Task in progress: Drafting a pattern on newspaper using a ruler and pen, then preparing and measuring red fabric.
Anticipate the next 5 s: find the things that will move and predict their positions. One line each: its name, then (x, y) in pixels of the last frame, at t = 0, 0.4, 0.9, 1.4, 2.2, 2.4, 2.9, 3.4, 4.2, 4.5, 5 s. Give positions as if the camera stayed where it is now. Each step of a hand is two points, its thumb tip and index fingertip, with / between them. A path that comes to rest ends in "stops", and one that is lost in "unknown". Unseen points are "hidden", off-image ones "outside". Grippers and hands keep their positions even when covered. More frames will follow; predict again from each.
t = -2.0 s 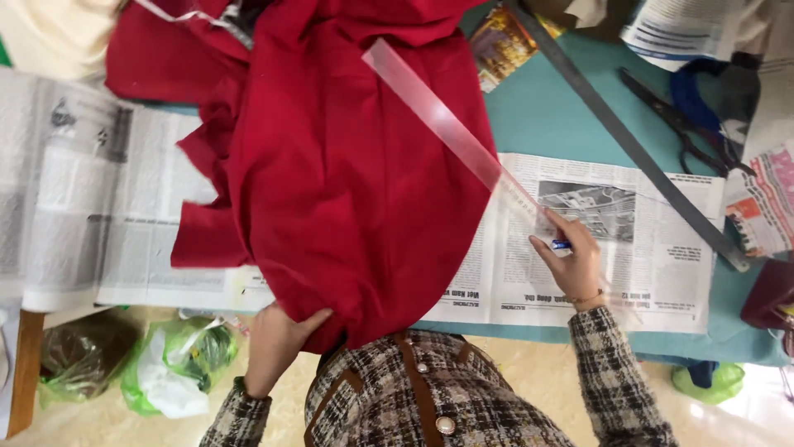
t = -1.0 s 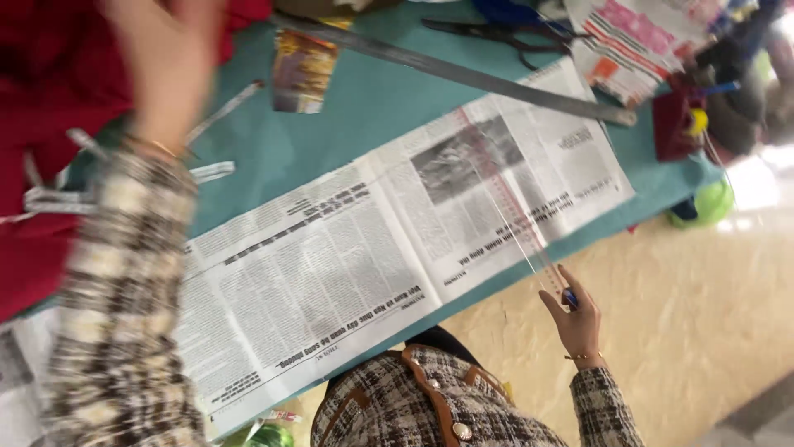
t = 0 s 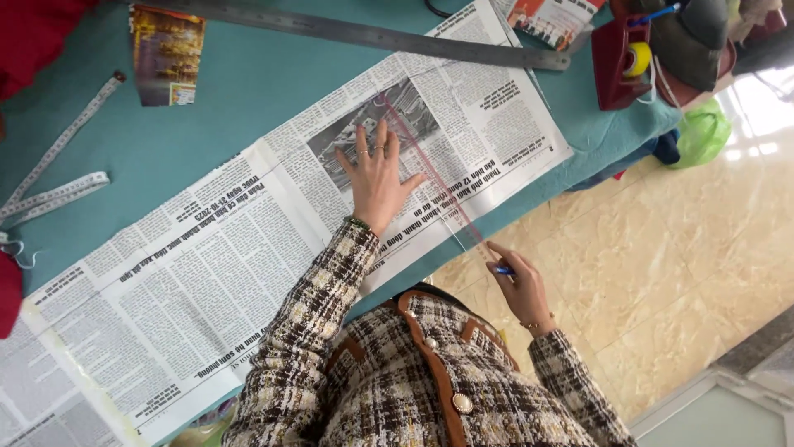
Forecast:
clear plastic ruler with red markings: (457, 223) (456, 217) (454, 217) (457, 217) (461, 225) (451, 214) (449, 216) (444, 209) (441, 198) (442, 199) (460, 216)
blue pen: (502, 269) (502, 266) (501, 267) (500, 268) (425, 71) (400, 58) (393, 64) (435, 41) (394, 21) (393, 18) (384, 8)
long metal ruler: (360, 35) (360, 35) (360, 35) (360, 35) (360, 35) (360, 35) (360, 35) (359, 33) (349, 35) (347, 33) (393, 8)
left hand: (426, 172)/(391, 135) (428, 172)/(394, 131) (429, 173)/(395, 130) (429, 174)/(396, 132) (430, 177)/(395, 136) (429, 175)/(397, 141) (429, 175)/(397, 142) (426, 177)/(392, 137) (425, 178)/(392, 139) (430, 182)/(400, 152) (435, 185)/(407, 138)
right hand: (484, 266)/(486, 242) (483, 259)/(484, 239) (480, 262)/(482, 243) (483, 263)/(484, 243) (405, 72)/(407, 78) (382, 62)/(388, 68) (378, 71)/(381, 75) (426, 54)/(431, 21) (392, 55)/(402, 30) (392, 54)/(404, 33) (386, 29)/outside

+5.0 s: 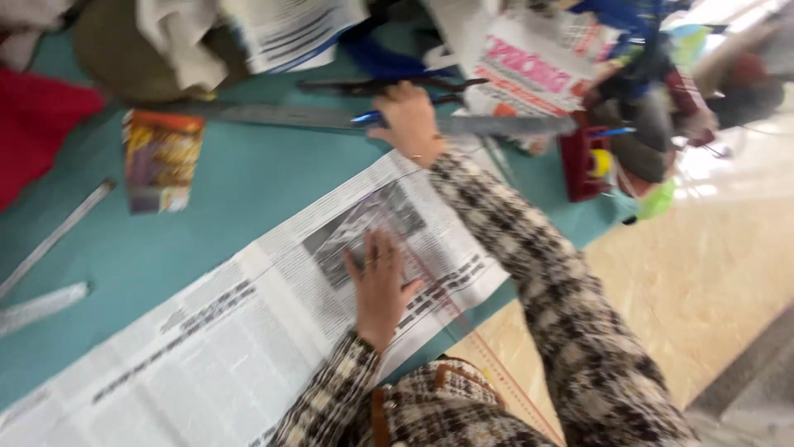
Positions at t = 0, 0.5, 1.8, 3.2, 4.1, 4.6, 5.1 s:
clear plastic ruler with red markings: (449, 317) (451, 321) (367, 290) (275, 245) (273, 251) (275, 257) (280, 262)
blue pen: (370, 119) (407, 224) (419, 275) (432, 144) (401, 157) (382, 163) (368, 168)
long metal ruler: (378, 120) (367, 102) stops
left hand: (423, 284)/(395, 243) (422, 281)/(385, 238) (304, 314)/(304, 308) (223, 274)/(215, 273) (229, 279)/(221, 276) (233, 286)/(227, 284) (238, 294)/(231, 292)
right hand: (372, 136)/(378, 109) (395, 236)/(379, 212) (402, 300)/(380, 278) (418, 150)/(419, 150) (391, 167)/(392, 165) (373, 175)/(375, 172) (358, 179)/(358, 178)

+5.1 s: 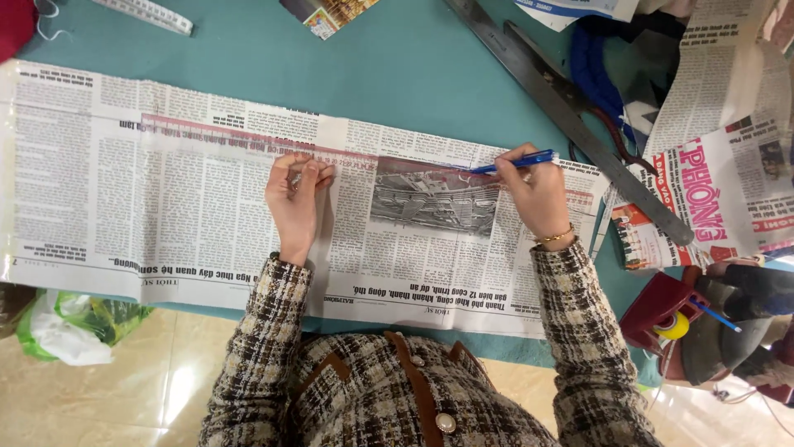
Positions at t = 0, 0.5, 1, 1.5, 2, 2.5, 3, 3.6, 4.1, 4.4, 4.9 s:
clear plastic ruler with red markings: (366, 168) (363, 168) (309, 168) (290, 164) (297, 164) (247, 171) (202, 158) (206, 155) (203, 152) (217, 150) (232, 155)
blue pen: (511, 163) (486, 154) (491, 158) (469, 159) (414, 147) (439, 151) (420, 156) (333, 143) (277, 139) (302, 130) (454, 160)
left hand: (312, 161)/(309, 154) (311, 169)/(309, 161) (260, 171)/(252, 167) (243, 156)/(237, 154) (242, 161)/(241, 160) (205, 167)/(197, 164) (163, 150)/(160, 149) (165, 154)/(161, 153) (165, 156)/(166, 157) (170, 152)/(173, 154) (178, 150)/(169, 150)
right hand: (494, 163)/(494, 163) (468, 156)/(471, 155) (474, 157)/(474, 158) (448, 160)/(451, 159) (392, 149)/(397, 151) (419, 151)/(423, 155) (406, 154)/(406, 157) (319, 145)/(321, 147) (261, 141)/(262, 143) (280, 136)/(285, 132) (427, 163)/(435, 169)

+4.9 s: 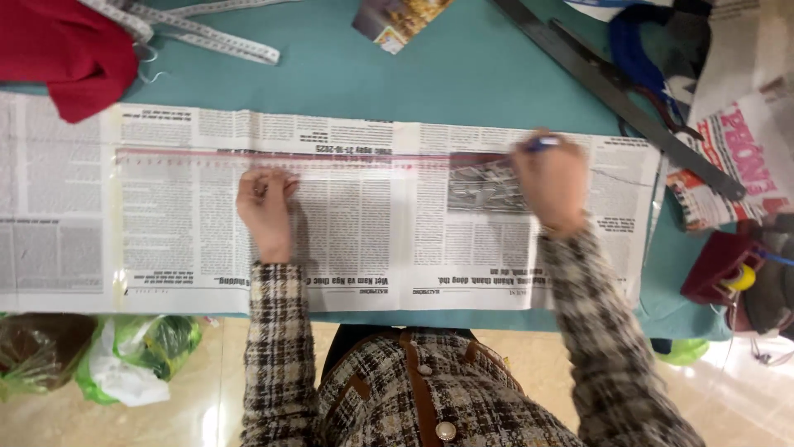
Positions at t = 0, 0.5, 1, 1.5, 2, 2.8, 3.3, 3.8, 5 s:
clear plastic ruler with red markings: (337, 165) (464, 257) (447, 240) (438, 224) (429, 222) (402, 205) stops
blue pen: (538, 144) (541, 282) (510, 253) (482, 229) (451, 238) outside outside (437, 78) outside
left hand: (281, 169)/(275, 170) (407, 238)/(404, 238) (312, 243)/(303, 234) (61, 137)/(27, 117) outside outside outside outside unknown
right hand: (512, 150)/(520, 155) (498, 294)/(501, 261) (480, 268)/(476, 238) (447, 236)/(455, 204) (425, 237)/(434, 209) outside outside (416, 69)/(416, 63) outside

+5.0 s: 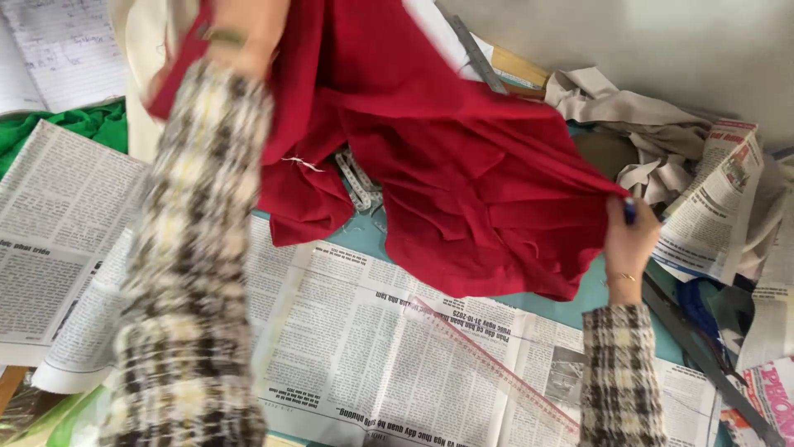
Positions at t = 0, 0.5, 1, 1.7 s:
red fabric garment: (397, 143) (417, 141) (441, 139) (429, 139)
blue pen: (629, 211) (595, 228) (504, 186) (508, 183)
right hand: (609, 204)/(616, 218) (571, 215)/(582, 198) (463, 181)/(482, 157) (496, 183)/(489, 177)

